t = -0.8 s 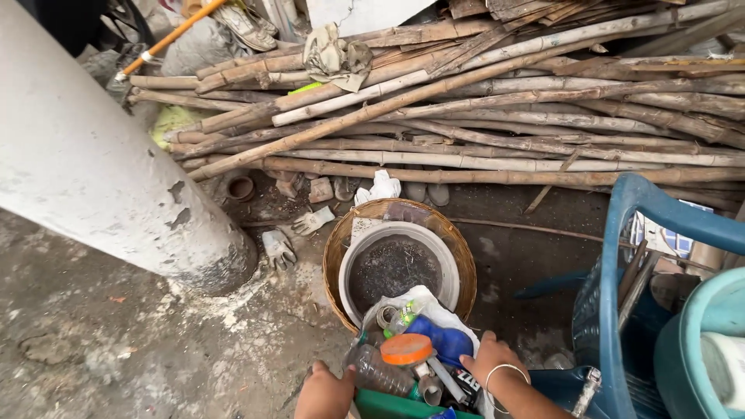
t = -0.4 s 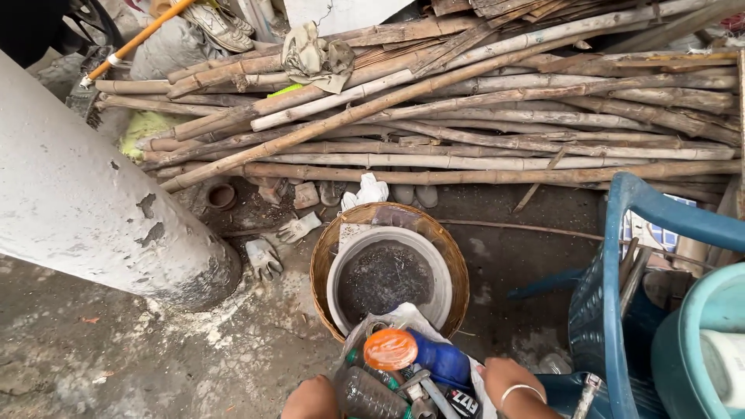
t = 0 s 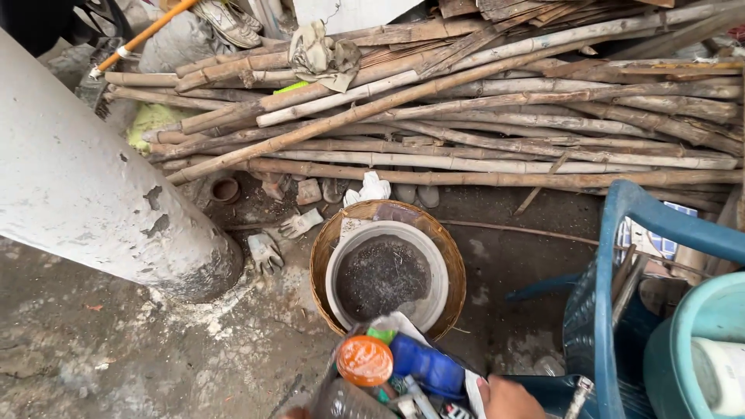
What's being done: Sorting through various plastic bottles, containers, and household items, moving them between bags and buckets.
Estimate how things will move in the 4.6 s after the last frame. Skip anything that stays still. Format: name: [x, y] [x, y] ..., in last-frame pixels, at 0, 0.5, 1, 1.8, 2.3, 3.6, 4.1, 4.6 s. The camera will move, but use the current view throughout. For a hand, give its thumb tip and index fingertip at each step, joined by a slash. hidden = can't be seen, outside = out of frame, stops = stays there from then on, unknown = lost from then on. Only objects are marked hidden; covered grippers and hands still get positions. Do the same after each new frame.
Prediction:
white sack of plastic bottles and household items: [398, 378] [382, 404] [377, 402] [372, 417] [370, 413] [376, 402] [350, 416] outside
round orange plastic lid: [364, 360] [364, 360] [308, 384] [289, 410] outside [193, 392] stops
right hand: [481, 381]/[493, 393] [456, 394]/[464, 365] [337, 357]/[367, 320] [313, 405]/[301, 397] [327, 401]/[327, 397] [454, 387]/[478, 354] [438, 376]/[453, 370] [280, 363]/[303, 363]

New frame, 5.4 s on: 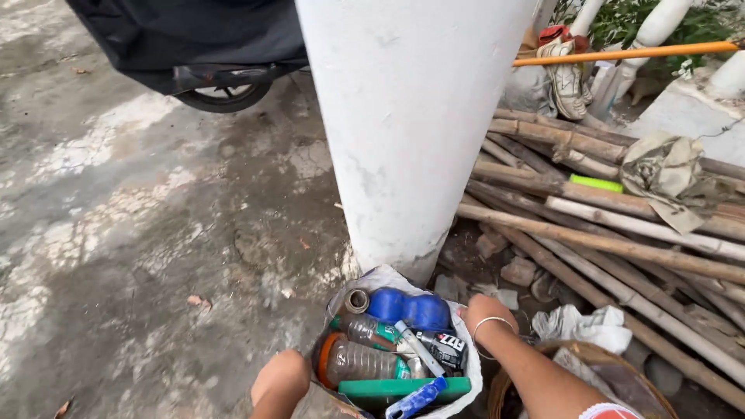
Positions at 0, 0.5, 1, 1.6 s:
white sack of plastic bottles and household items: [393, 349] [420, 318] [402, 324] [382, 315]
right hand: [462, 313]/[480, 315] [477, 289]/[490, 293] [478, 304]/[490, 319] [442, 306]/[456, 308]

